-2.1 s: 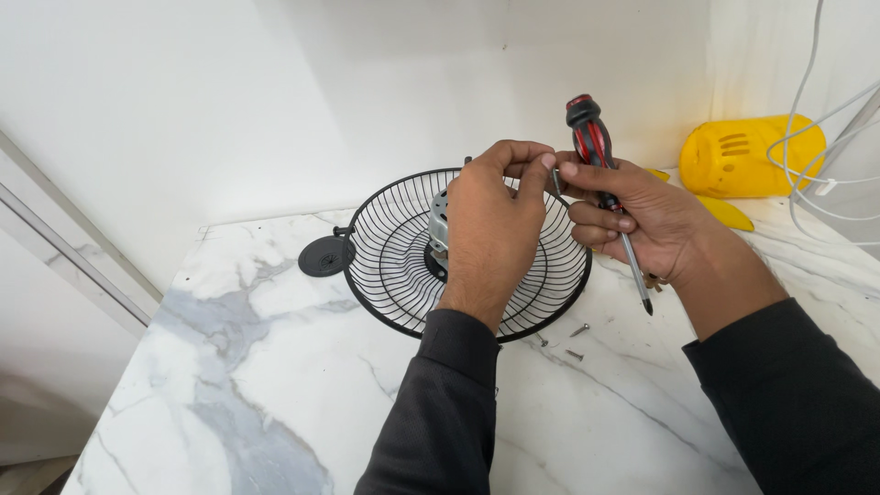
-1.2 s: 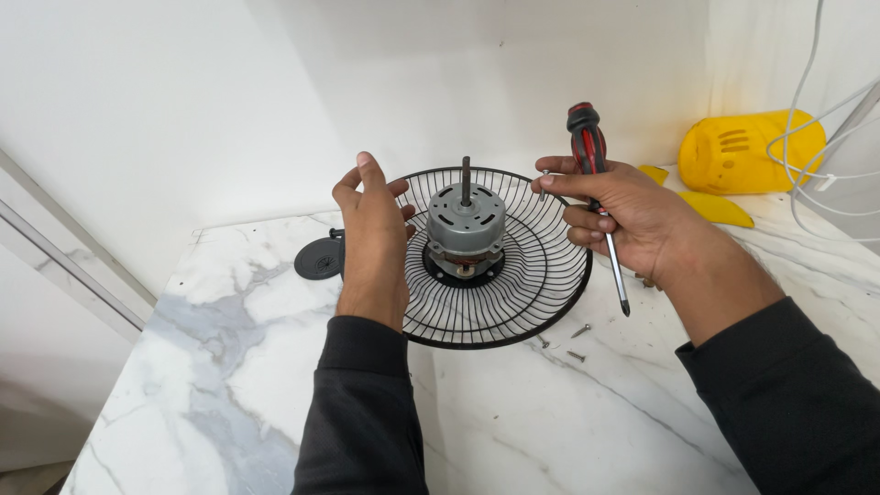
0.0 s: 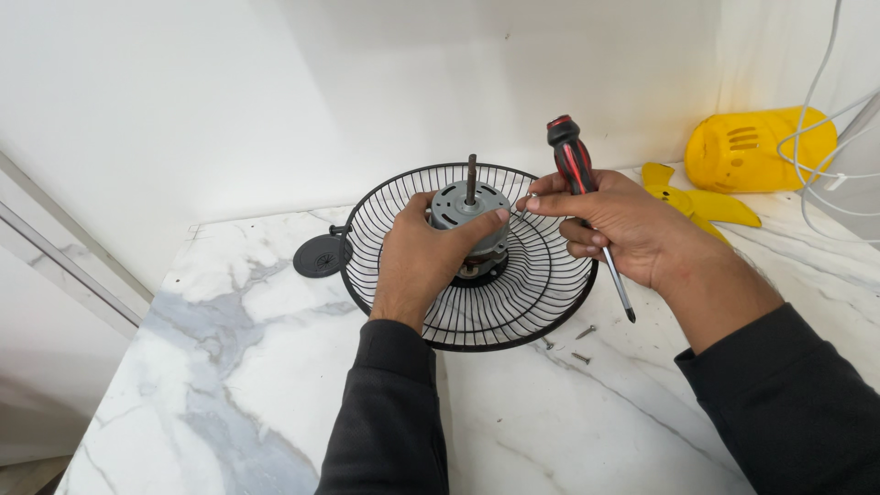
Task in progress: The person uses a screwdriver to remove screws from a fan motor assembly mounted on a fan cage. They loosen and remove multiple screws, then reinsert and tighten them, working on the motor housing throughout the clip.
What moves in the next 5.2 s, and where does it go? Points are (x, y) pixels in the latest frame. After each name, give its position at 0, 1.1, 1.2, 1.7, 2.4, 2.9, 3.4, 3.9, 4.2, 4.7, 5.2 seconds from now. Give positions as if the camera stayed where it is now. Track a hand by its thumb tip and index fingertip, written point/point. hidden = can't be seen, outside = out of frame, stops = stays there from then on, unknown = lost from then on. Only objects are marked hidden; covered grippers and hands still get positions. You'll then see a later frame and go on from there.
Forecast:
red and black screwdriver: (588, 209) (558, 224) (558, 224) (562, 202) (566, 149) (559, 144) (564, 140) (548, 132) (516, 140) stops
small silver screw: (528, 205) (500, 237) (499, 239) hidden hidden hidden hidden hidden hidden hidden hidden
left hand: (503, 217)/(450, 208) (498, 251)/(424, 183) (491, 250)/(420, 175) (497, 257)/(490, 251) (502, 268)/(465, 279) (499, 272)/(457, 280) (474, 293)/(440, 287) (450, 282)/(423, 267) (445, 236)/(433, 237) (458, 242)/(434, 240) (454, 243)/(438, 242)
right hand: (533, 206)/(537, 202) (503, 244)/(511, 230) (502, 246)/(511, 230) (529, 186)/(519, 186) (572, 121)/(560, 86) (560, 119)/(553, 78) (555, 138)/(556, 114) (542, 139)/(550, 118) (505, 159)/(520, 127) (504, 159)/(513, 124) (503, 160)/(511, 125)

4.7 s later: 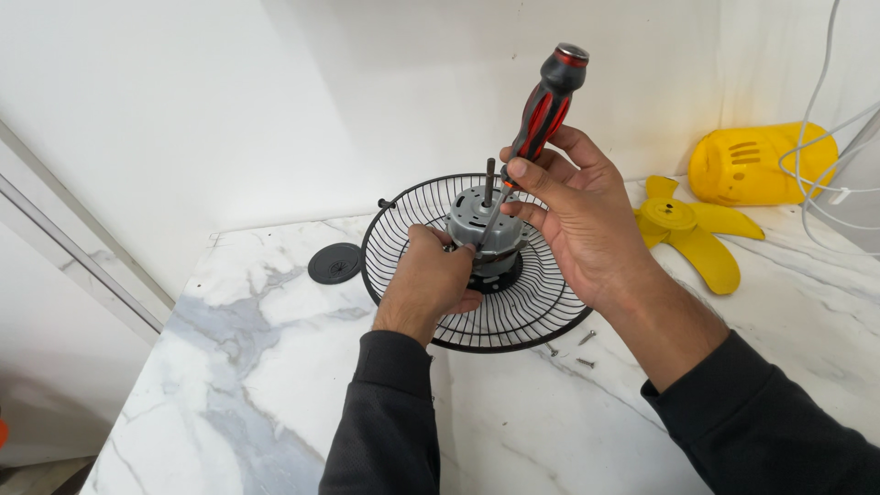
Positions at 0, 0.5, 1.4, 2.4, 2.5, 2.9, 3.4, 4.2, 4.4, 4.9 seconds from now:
red and black screwdriver: (524, 150) (524, 148) (515, 150) (517, 149) (515, 150) (517, 149) (512, 149) (510, 145) stops
left hand: (469, 246)/(446, 245) (466, 248)/(450, 246) (464, 249)/(456, 253) (462, 251)/(454, 252) (463, 249)/(455, 250) (462, 251)/(454, 250) (462, 252)/(453, 252) (469, 256)/(468, 266) stops
right hand: (517, 166)/(525, 133) (516, 167)/(524, 134) (508, 172)/(514, 142) (510, 171)/(513, 137) (507, 174)/(509, 141) (510, 174)/(512, 141) (504, 176)/(502, 138) (501, 182)/(497, 147) (497, 187)/(494, 152) (500, 176)/(493, 154)

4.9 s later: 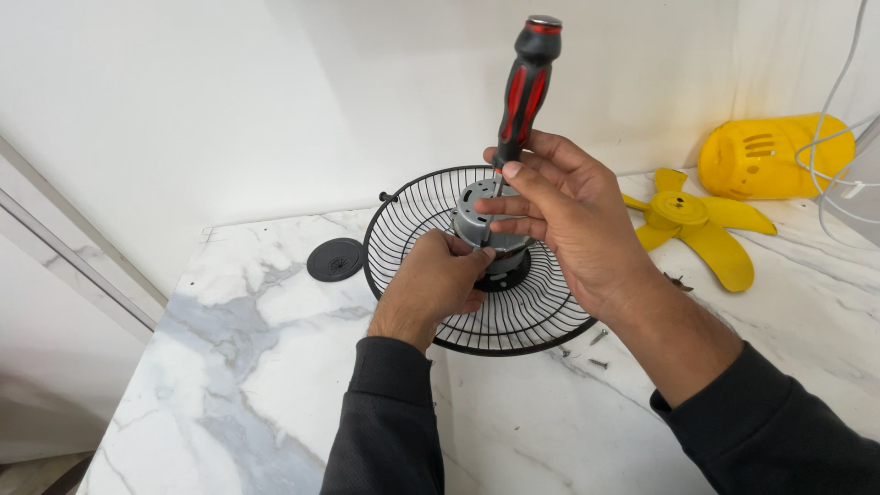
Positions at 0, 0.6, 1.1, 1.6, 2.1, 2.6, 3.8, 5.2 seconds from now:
left hand: (489, 250)/(470, 263) (490, 247)/(471, 259) (495, 247)/(469, 257) (496, 250)/(471, 258) (498, 258)/(466, 256) (491, 260)/(466, 256) (457, 263)/(447, 229) (511, 199)/(493, 191)
right hand: (509, 168)/(501, 145) (505, 167)/(510, 135) (510, 160)/(507, 135) (513, 160)/(505, 138) (509, 162)/(505, 129) (510, 164)/(516, 122) (516, 168)/(515, 119) (509, 160)/(508, 140)

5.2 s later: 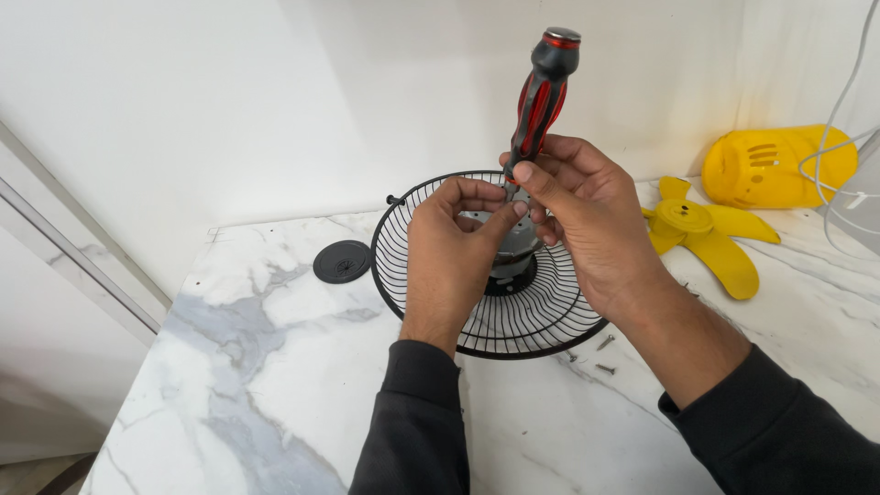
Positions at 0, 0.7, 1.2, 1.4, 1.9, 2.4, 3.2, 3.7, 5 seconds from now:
red and black screwdriver: (527, 142) (511, 142) (497, 138) (502, 137) (494, 139) (494, 137) (506, 137) (494, 138) (494, 139)
left hand: (521, 208)/(503, 200) (503, 198)/(507, 189) (500, 204)/(501, 187) (494, 201)/(496, 184) (527, 177)/(491, 165) (513, 168)/(483, 135) (510, 171)/(490, 153) (499, 157)/(488, 148) (513, 161)/(485, 145)
right hand: (522, 171)/(520, 151) (516, 183)/(514, 163) (519, 185)/(517, 175) (509, 196)/(507, 182) (503, 196)/(505, 190) (494, 223)/(499, 210) (495, 230)/(494, 208) (496, 230)/(497, 208) (494, 231)/(494, 179)

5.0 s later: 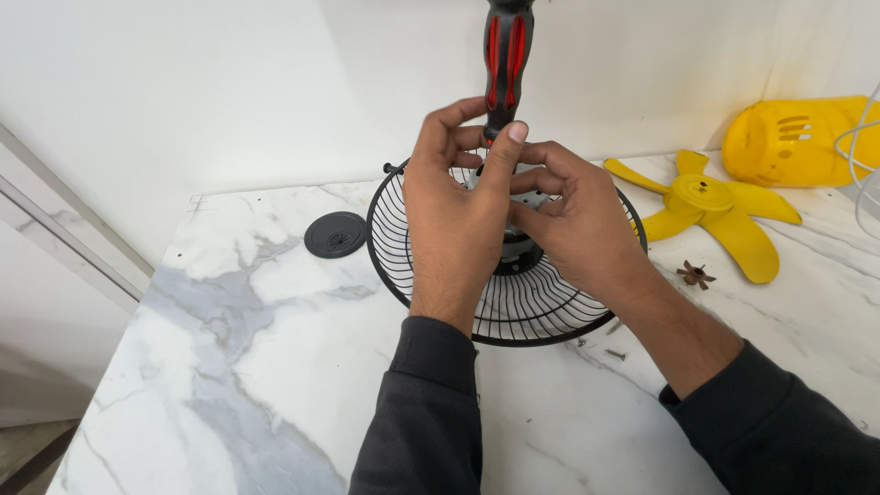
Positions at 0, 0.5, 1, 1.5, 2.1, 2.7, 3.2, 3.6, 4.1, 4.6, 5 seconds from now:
left hand: (522, 131)/(490, 113) (506, 132)/(483, 105) (515, 132)/(490, 108) (496, 134)/(466, 101) (515, 134)/(491, 109) (507, 138)/(471, 105) (505, 130)/(484, 90) (514, 130)/(493, 91) (518, 137)/(493, 111) (519, 128)/(492, 117) (519, 130)/(489, 118)
right hand: (498, 209)/(499, 152) (496, 204)/(503, 142) (496, 205)/(506, 157) (498, 201)/(501, 161) (499, 201)/(499, 168) (497, 201)/(496, 177) (498, 202)/(502, 155) (498, 201)/(497, 151) (496, 202)/(494, 170) (493, 202)/(495, 184) (495, 207)/(494, 183)

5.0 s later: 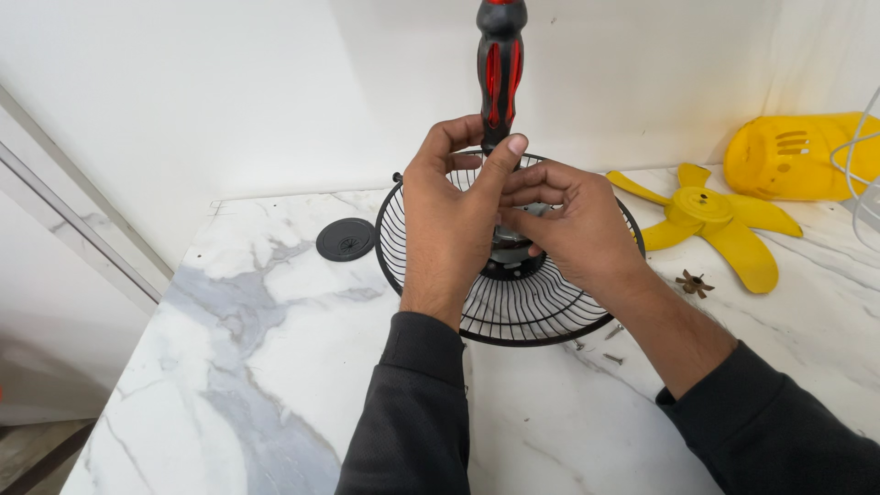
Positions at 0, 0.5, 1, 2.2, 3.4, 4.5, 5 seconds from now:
red and black screwdriver: (496, 118) (504, 117) (502, 118) (494, 116) (495, 117) (542, 128) (527, 126)
left hand: (521, 142)/(495, 130) (504, 133)/(495, 120) (512, 145)/(496, 119) (512, 142)/(487, 116) (520, 142)/(489, 125) (450, 234)/(442, 209) (496, 266)/(467, 228)
right hand: (499, 213)/(499, 191) (503, 205)/(505, 186) (500, 208)/(498, 193) (498, 208)/(500, 183) (503, 198)/(503, 177) (520, 148)/(533, 101) (512, 160)/(520, 105)

